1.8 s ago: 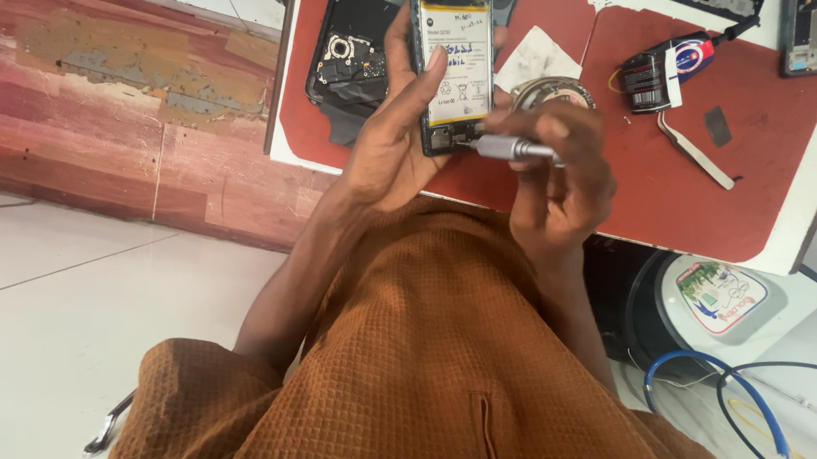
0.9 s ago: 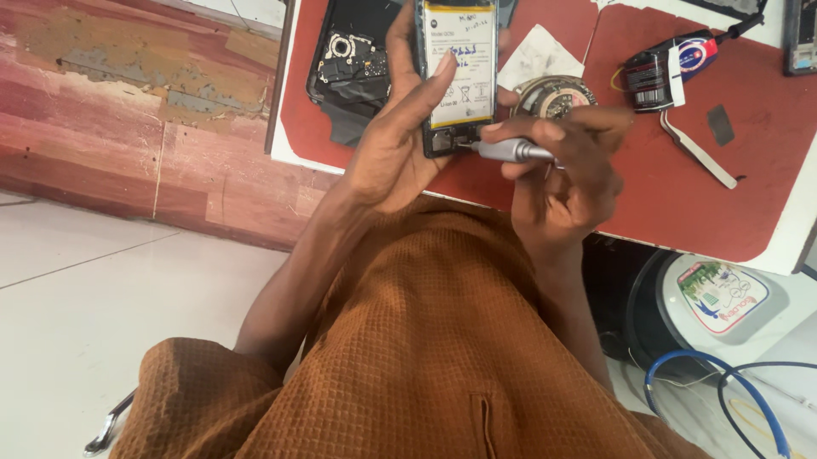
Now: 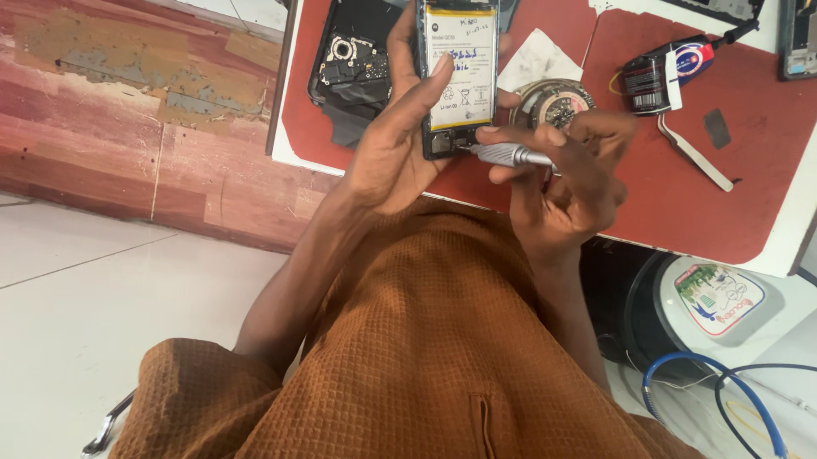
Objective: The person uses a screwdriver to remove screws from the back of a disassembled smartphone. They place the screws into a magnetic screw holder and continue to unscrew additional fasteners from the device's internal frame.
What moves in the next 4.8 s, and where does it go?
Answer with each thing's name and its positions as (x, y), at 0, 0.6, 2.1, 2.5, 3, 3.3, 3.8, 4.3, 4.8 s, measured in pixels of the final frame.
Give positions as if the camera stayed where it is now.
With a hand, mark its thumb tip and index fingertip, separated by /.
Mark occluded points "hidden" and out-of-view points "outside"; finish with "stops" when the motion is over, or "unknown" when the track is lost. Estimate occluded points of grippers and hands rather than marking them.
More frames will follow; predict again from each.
opened smartphone with exposed battery: (461, 66) (463, 66) (355, 33) (367, 31) (385, 38) (405, 34) (410, 40) (407, 43) (413, 45)
silver precision screwdriver: (514, 156) (520, 154) (590, 29) (531, 10) (615, 30) (586, 77) (567, 82) (573, 86) (578, 110)
left hand: (434, 66)/outside (431, 61)/outside (275, 30)/(364, 4) (284, 25)/outside (336, 36)/outside (446, 91)/outside (455, 104)/outside (456, 107)/outside (454, 111)/outside
right hand: (522, 143)/(541, 122) (517, 151)/(561, 111) (567, 66)/(672, 9) (506, 26)/outside (598, 57)/outside (552, 84)/(682, 19) (531, 91)/(659, 21) (538, 96)/(664, 27) (567, 106)/(622, 45)

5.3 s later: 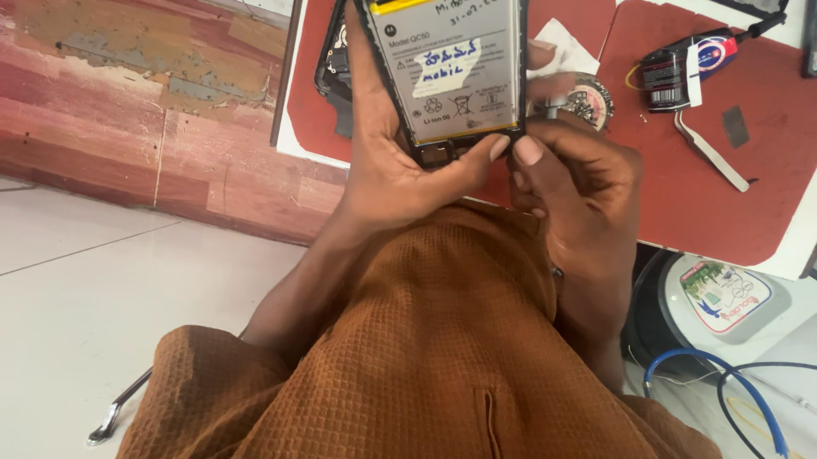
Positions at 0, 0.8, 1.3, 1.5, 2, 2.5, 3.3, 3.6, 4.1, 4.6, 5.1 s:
opened smartphone with exposed battery: (452, 64) (450, 47) (444, 41) (447, 42) (434, 33) (445, 34) (450, 36) (451, 38) (452, 41) stops
silver precision screwdriver: (569, 136) (534, 172) (527, 171) (526, 172) (556, 164) (615, 68) (601, 75) (603, 75) (605, 76) (610, 79) (604, 84)
left hand: (494, 128)/outside (495, 110)/outside (485, 104)/outside (487, 110)/outside (476, 102)/outside (491, 103)/outside (492, 107)/outside (490, 108)/outside (480, 114)/outside (478, 91)/outside (463, 76)/outside
right hand: (529, 144)/(509, 147) (526, 121)/(506, 119) (523, 130)/(501, 111) (515, 130)/(496, 120) (560, 160)/(535, 104) (598, 65)/outside (578, 72)/(680, 6) (576, 76)/(687, 5) (583, 75)/(692, 5) (569, 86)/(713, 29) (561, 86)/(710, 38)

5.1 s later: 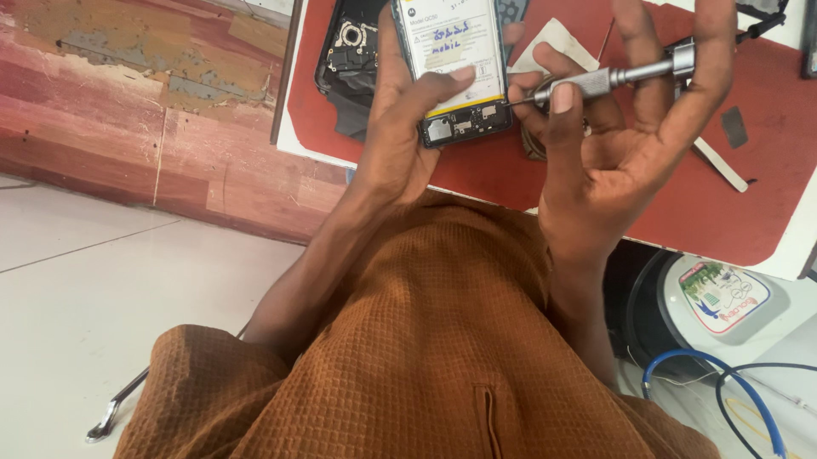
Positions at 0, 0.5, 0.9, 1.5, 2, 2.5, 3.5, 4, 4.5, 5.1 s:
opened smartphone with exposed battery: (451, 46) (449, 41) (447, 42) (442, 41) (443, 46) (437, 43) (429, 40) (336, 34) (337, 31) (402, 48)
silver precision screwdriver: (603, 82) (564, 97) (553, 101) (552, 88) (541, 93) (520, 103) (503, 109) (557, 2) (553, 7) (516, 79)
left hand: (461, 74)/outside (458, 87)/outside (463, 89)/outside (454, 85)/outside (440, 55)/outside (426, 49)/outside (391, 45)/outside (321, 56)/outside (322, 47)/outside (328, 31)/(414, 12)
right hand: (558, 83)/(708, 35) (530, 101)/(624, 52) (523, 109)/(602, 53) (547, 103)/(568, 59) (529, 101)/(560, 43) (548, 106)/(531, 55) (508, 103)/(509, 57) (529, 11)/outside (526, 19)/outside (489, 85)/(584, 4)

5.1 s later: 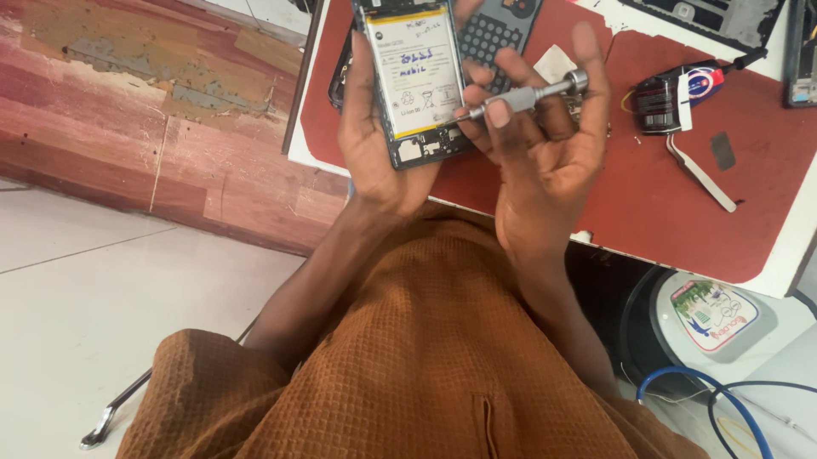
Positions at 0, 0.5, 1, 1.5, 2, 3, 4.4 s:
opened smartphone with exposed battery: (416, 66) (420, 68) (420, 69) (418, 69) (414, 68) (415, 70) (339, 43)
silver precision screwdriver: (523, 98) (532, 110) (532, 113) (531, 117) (507, 127) (497, 127) (546, 80)
left hand: (347, 49)/(430, 33) (347, 47)/(438, 1) (346, 48)/(437, 13) (348, 51)/(439, 30) (353, 50)/(429, 21) (350, 46)/(427, 18) (261, 41)/(340, 13)
right hand: (499, 103)/(588, 31) (505, 119)/(603, 50) (497, 124)/(612, 60) (486, 127)/(618, 69) (494, 138)/(547, 83) (468, 140)/(517, 80) (518, 89)/(631, 36)

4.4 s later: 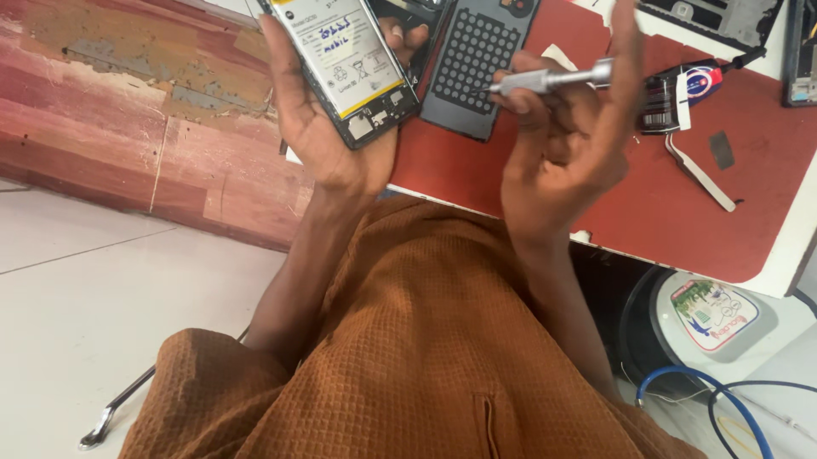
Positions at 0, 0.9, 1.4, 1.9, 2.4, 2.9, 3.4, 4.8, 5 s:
opened smartphone with exposed battery: (338, 43) (361, 48) (402, 61) (400, 63) (401, 61) (404, 64) (403, 66) (398, 61) (395, 58)
silver precision screwdriver: (546, 82) (533, 87) (477, 119) (472, 123) (473, 121) (473, 129) (439, 179) (446, 170) (436, 165)
left hand: (260, 41)/(340, 13) (293, 34)/(384, 18) (328, 52)/(426, 8) (330, 55)/(428, 12) (330, 54)/(427, 15) (337, 56)/(429, 20) (336, 58)/(430, 40) (339, 45)/(420, 26) (342, 54)/(400, 10)
right hand: (518, 90)/(632, 38) (503, 85)/(621, 15) (465, 138)/(542, 43) (455, 136)/(541, 44) (454, 130)/(541, 39) (456, 139)/(544, 65) (465, 176)/(470, 153) (434, 163)/(477, 136) (451, 160)/(461, 132)

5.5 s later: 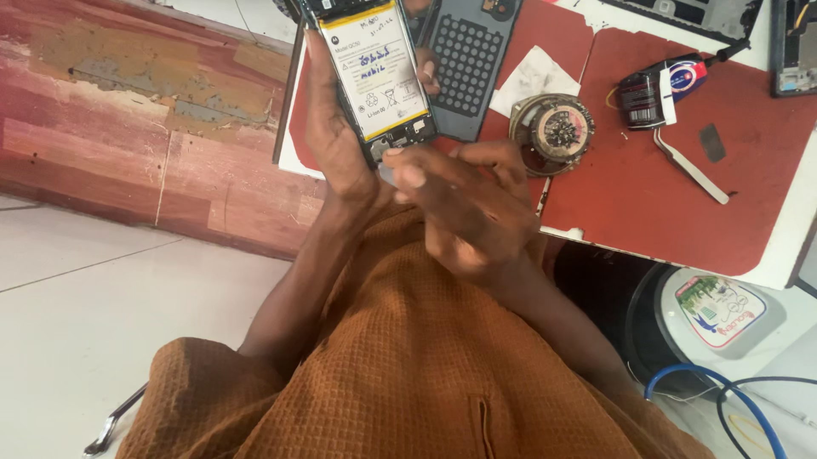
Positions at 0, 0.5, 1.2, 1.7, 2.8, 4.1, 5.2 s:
silver precision screwdriver: (392, 176) (466, 182) (653, 176) (623, 168) (618, 165) (679, 184) (591, 185)
left hand: (309, 61)/(379, 30) (309, 59)/(374, 24) (327, 46)/(383, 15) (315, 53)/(385, 36) (319, 53)/(392, 42) (326, 51)/(390, 31) (317, 51)/(388, 38)
right hand: (410, 177)/(408, 157) (447, 190)/(562, 132) (589, 174)/(604, 162) (536, 167)/(563, 155) (536, 160)/(562, 150) (634, 192)/(657, 162) (509, 180)/(530, 165)

